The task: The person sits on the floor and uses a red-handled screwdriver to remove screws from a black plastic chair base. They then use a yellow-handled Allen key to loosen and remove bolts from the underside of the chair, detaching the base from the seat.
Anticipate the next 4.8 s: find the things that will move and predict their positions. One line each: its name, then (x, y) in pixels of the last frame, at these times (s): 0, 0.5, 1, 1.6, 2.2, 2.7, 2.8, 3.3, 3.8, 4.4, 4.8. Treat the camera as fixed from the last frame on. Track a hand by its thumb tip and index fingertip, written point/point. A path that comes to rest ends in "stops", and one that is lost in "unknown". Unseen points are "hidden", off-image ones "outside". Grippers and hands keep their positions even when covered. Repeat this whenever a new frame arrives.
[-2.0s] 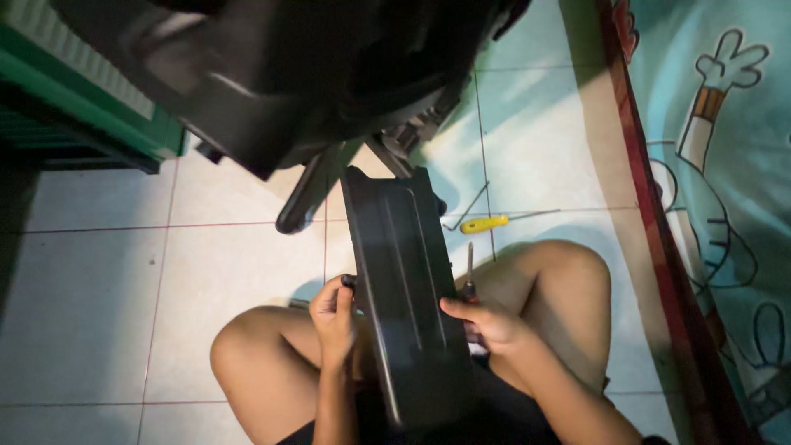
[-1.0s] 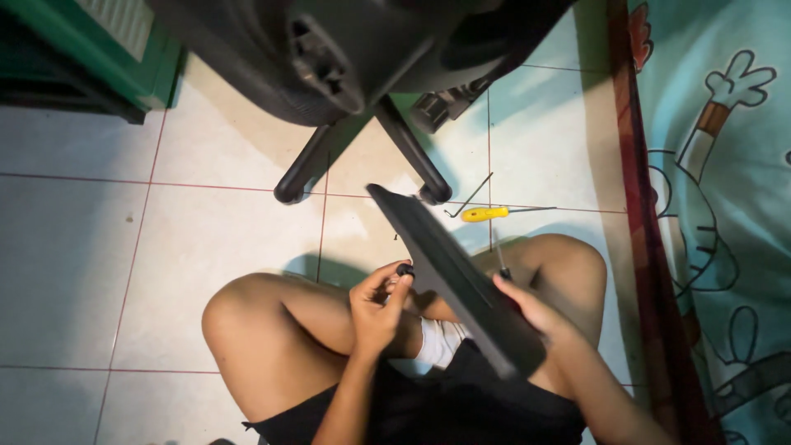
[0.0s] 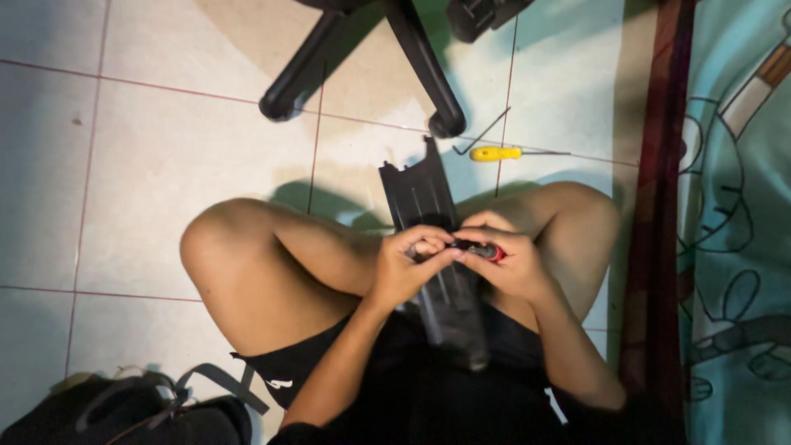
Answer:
black plastic cover panel: (435, 253) (434, 254) (459, 261) (448, 223) (445, 225) (462, 278) (462, 283) (451, 265) (448, 247) (459, 259) (448, 243)
red-handled screwdriver: (489, 252) (495, 252) (570, 241) (591, 243) (577, 237) (524, 222) (516, 218) (494, 229) (458, 214) (417, 234) (466, 246)
small black plastic clip: (457, 245) (464, 255) (530, 260) (539, 234) (525, 225) (485, 219) (479, 220) (457, 242) (414, 229) (403, 235) (402, 226)
left hand: (456, 253)/(449, 241) (420, 218)/(408, 210) (429, 227)/(438, 221) (430, 229)/(432, 214) (424, 220)/(421, 208) (434, 226)/(430, 226) (440, 227)/(445, 228) (442, 234)/(414, 201) (415, 182)/(410, 171) (401, 193)/(399, 193) (383, 185)/(413, 183)
right hand: (459, 256)/(458, 237) (465, 263)/(461, 251) (534, 259)/(526, 250) (546, 246)/(542, 243) (537, 234)/(532, 227) (489, 226)/(486, 212) (484, 226)/(481, 213) (461, 249)/(458, 238) (426, 235)/(419, 212) (398, 253)/(401, 228) (463, 268)/(466, 231)

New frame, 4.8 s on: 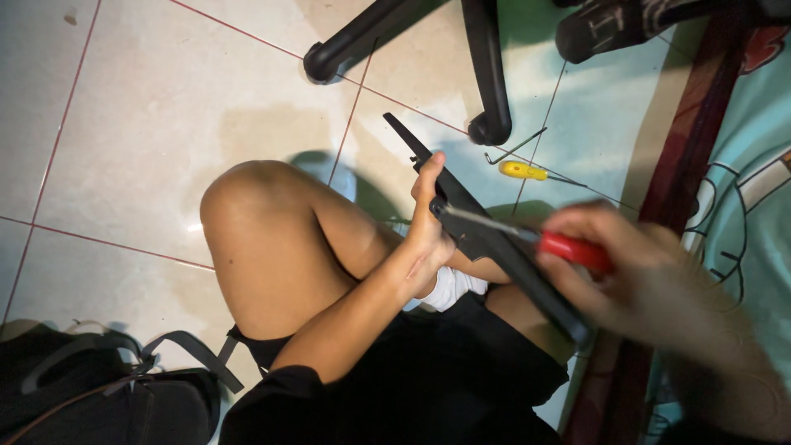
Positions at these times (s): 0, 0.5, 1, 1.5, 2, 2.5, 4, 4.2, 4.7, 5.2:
black plastic cover panel: (484, 235) (477, 216) (476, 212) (474, 206) (470, 191) (505, 171) (508, 160) (508, 159) (505, 160) (501, 163)
red-handled screwdriver: (544, 240) (546, 254) (544, 250) (548, 241) (559, 250) (603, 266) (627, 260) (625, 261) (615, 253) (610, 253)
small black plastic clip: (438, 206) (441, 207) (446, 205) (450, 202) (449, 194) (457, 164) (460, 156) (459, 154) (457, 159) (458, 161)
left hand: (435, 156)/(454, 163) (430, 156)/(428, 164) (436, 157)/(418, 165) (439, 151)/(411, 158) (435, 143)/(408, 145) (451, 110)/(436, 106) (460, 100)/(425, 91) (456, 97)/(427, 89) (458, 100)/(434, 93) (451, 107)/(432, 105)
right hand: (536, 263)/(545, 223) (558, 284)/(562, 254) (555, 279)/(559, 248) (567, 272)/(591, 249) (564, 275)/(602, 255) (604, 290)/(646, 276) (630, 294)/(704, 284) (628, 300)/(694, 286) (612, 293)/(690, 283) (609, 287)/(680, 282)

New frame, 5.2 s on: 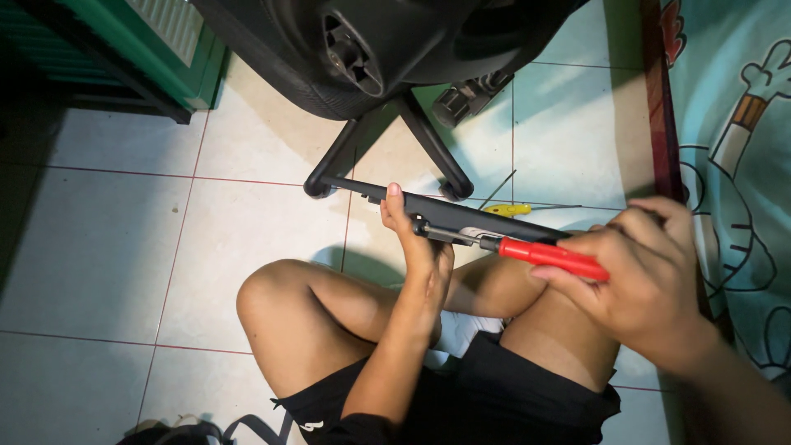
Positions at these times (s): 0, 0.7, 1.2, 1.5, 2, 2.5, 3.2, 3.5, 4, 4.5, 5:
black plastic cover panel: (455, 216) (454, 220) (464, 229) (433, 235) (394, 221) (374, 216) (365, 213) (337, 220) (343, 232) (345, 232) (355, 232)
red-handled screwdriver: (510, 248) (506, 252) (679, 250) (610, 240) (465, 237) (432, 226) (430, 231) (464, 209) (427, 247) (428, 245) (488, 233)
small black plastic clip: (420, 226) (422, 230) (394, 231) (356, 240) (328, 218) (335, 233) (385, 243) (406, 247) (406, 251) (405, 253) hidden
left hand: (392, 192)/(392, 195) (393, 195)/(391, 197) (371, 198)/(418, 204) (344, 211)/(399, 201) (343, 233)/(404, 214) (422, 258)/(406, 244) (422, 241)/(311, 211) (403, 231)/(271, 214) (400, 238)/(275, 220) (402, 243)/(283, 222) (421, 245)/(322, 203)
right hand: (529, 277)/(571, 252) (526, 277)/(560, 261) (684, 232)/(682, 195) (555, 284)/(561, 212) (430, 228)/(429, 204) (404, 226)/(409, 208) (397, 225)/(402, 207) (433, 215)/(430, 202) (423, 253)/(422, 247) (421, 252)/(421, 248) (456, 242)/(451, 235)

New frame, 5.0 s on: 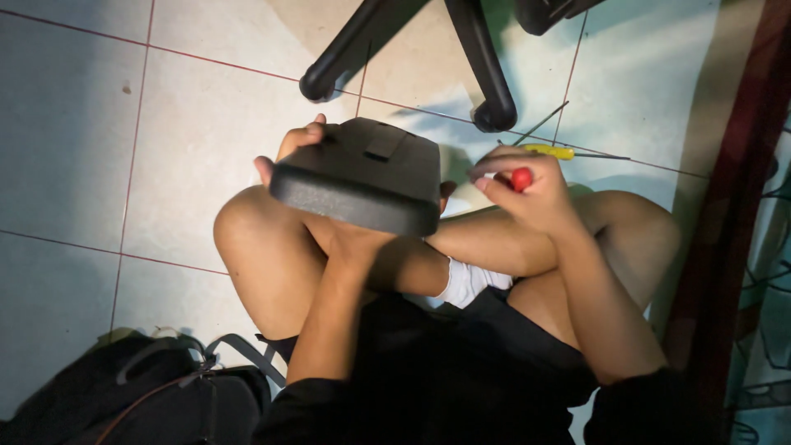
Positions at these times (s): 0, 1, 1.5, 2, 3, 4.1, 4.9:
black plastic cover panel: (361, 173) (396, 177) (411, 175) (403, 164) (387, 158) (394, 161) (395, 162)
red-handled screwdriver: (522, 178) (516, 210) (520, 203) (527, 196) (533, 198) stops
left hand: (444, 194)/(317, 129) (463, 179)/(304, 161) (471, 176)/(308, 157) (493, 186)/(303, 145) (484, 174)/(294, 139) (493, 190)/(301, 142) (488, 170)/(291, 146)
right hand: (479, 183)/(475, 173) (482, 198)/(483, 190) (483, 203)/(483, 190) (482, 202)/(494, 192) (483, 217)/(496, 193) (494, 207)/(502, 199) (488, 204)/(503, 197)

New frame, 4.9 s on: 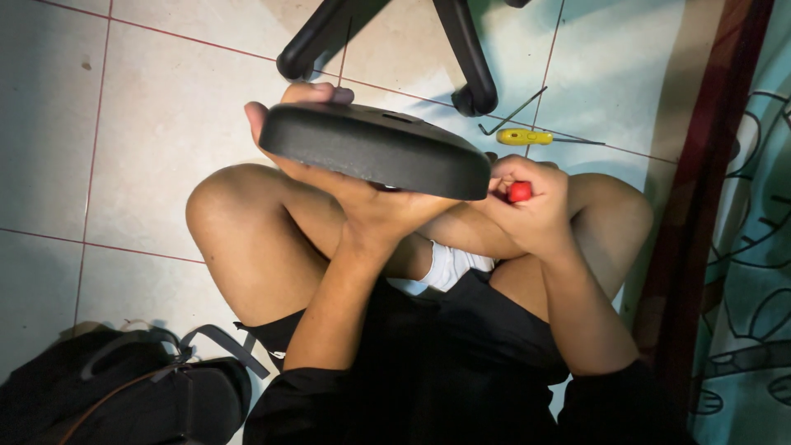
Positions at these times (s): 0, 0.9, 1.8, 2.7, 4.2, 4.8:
black plastic cover panel: (376, 148) (368, 146) (385, 149) (383, 149) (382, 127) (393, 127)
red-handled screwdriver: (518, 192) (523, 200) (527, 197) (526, 198) (614, 222) (609, 222)
left hand: (477, 157)/(246, 128) (488, 160)/(239, 119) (494, 167)/(259, 125) (492, 161)/(251, 120) (479, 178)/(261, 115) (482, 176)/(274, 121)
right hand: (469, 191)/(485, 184) (476, 203)/(490, 189) (483, 188)/(498, 185) (482, 194)/(495, 188) (699, 262)/(649, 230) (680, 262)/(633, 233)

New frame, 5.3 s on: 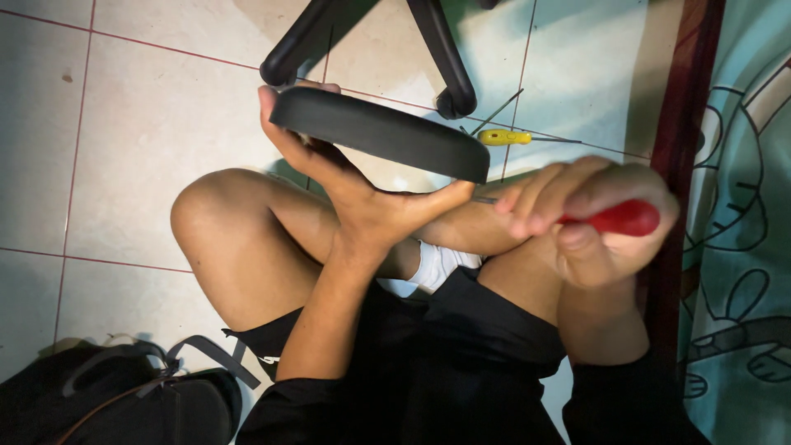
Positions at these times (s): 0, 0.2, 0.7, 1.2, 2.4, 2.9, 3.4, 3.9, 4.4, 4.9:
black plastic cover panel: (379, 132) (375, 133) (380, 126) (379, 119) (382, 116) (380, 116) (384, 117) (375, 113) stops
red-handled screwdriver: (578, 215) (580, 195) (553, 190) (538, 196) (524, 177) (530, 196) (534, 187) (546, 191) (559, 174) (574, 185)
left hand: (466, 180)/(260, 120) (466, 178)/(259, 127) (462, 173)/(265, 119) (464, 163)/(268, 106) (473, 169)/(275, 100) (470, 163)/(271, 106) (470, 164)/(272, 98) (467, 159)/(266, 98) (466, 155)/(260, 100) (463, 154)/(260, 100)
right hand: (584, 239)/(566, 195) (641, 210)/(580, 166) (602, 211)/(576, 153) (560, 208)/(570, 157) (539, 193)/(510, 153) (529, 217)/(508, 151) (535, 192)/(544, 159) (554, 211)/(544, 166) (559, 217)/(542, 151) (565, 217)/(559, 175)

